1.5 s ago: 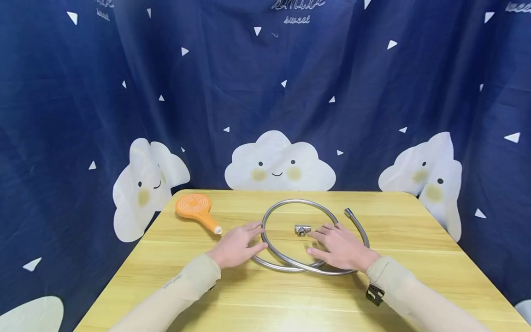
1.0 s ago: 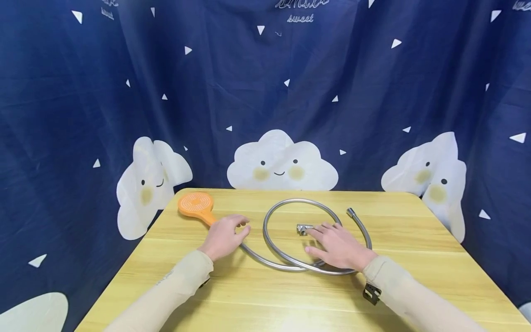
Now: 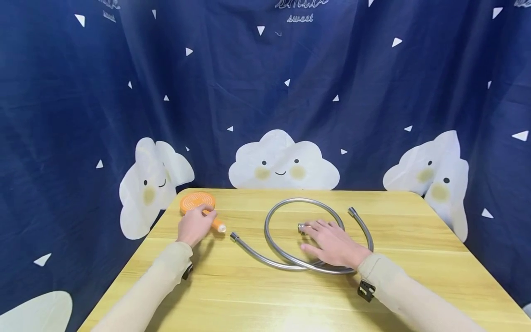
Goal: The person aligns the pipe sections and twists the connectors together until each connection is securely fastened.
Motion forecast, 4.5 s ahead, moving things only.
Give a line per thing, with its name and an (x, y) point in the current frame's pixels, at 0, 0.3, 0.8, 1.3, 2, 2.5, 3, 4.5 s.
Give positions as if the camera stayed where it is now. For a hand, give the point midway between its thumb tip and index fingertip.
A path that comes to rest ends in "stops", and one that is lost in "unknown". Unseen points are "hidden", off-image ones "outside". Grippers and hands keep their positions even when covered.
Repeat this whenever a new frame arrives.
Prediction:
left hand: (213, 211) (201, 208) (196, 211) (200, 213) (203, 212) (206, 212) (211, 213) (215, 212)
right hand: (300, 238) (298, 238) (295, 238) (290, 240) (273, 239) (265, 237) (257, 234) (242, 238)

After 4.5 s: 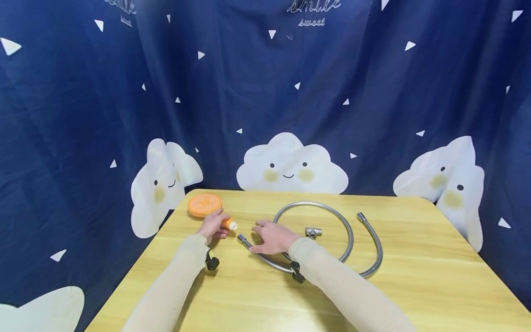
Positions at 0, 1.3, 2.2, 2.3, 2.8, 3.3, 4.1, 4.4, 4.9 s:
right hand: (249, 240) (253, 252) (252, 250) (252, 249) (251, 245) (249, 243) (250, 239) (250, 235) (245, 224)

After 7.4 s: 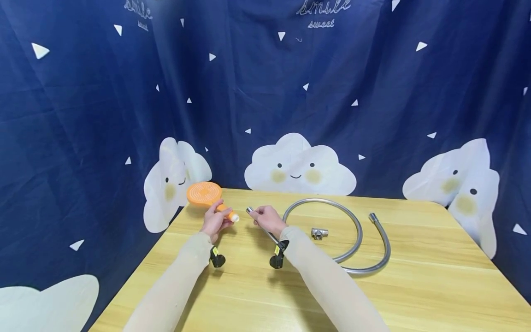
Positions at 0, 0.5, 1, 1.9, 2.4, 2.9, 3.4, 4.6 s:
orange shower head: (208, 197) (209, 194) (209, 191) (209, 188) (209, 187) (206, 187) (207, 186) (207, 178)
left hand: (225, 205) (225, 201) (226, 199) (229, 198) (229, 198) (228, 199) (228, 199) (230, 193)

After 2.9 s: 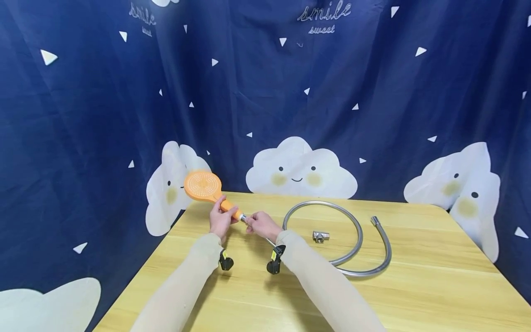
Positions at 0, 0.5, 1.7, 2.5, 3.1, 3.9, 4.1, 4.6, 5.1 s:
orange shower head: (208, 190) (209, 189) (209, 181) (209, 173) stops
left hand: (229, 202) (230, 201) (232, 196) (234, 191) stops

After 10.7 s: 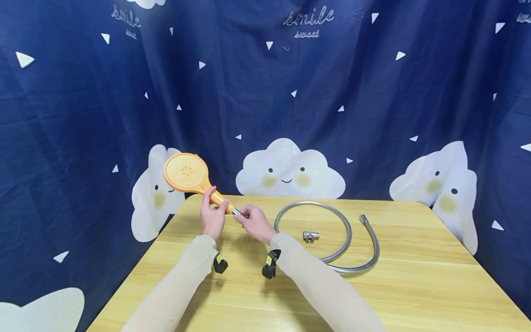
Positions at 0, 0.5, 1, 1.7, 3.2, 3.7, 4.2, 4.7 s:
orange shower head: (192, 178) (191, 179) (192, 179) (191, 180) (191, 181) (193, 183) (195, 185) (196, 189)
right hand: (234, 218) (233, 219) (232, 219) (232, 220) (231, 221) (231, 223) (234, 222) (246, 220)

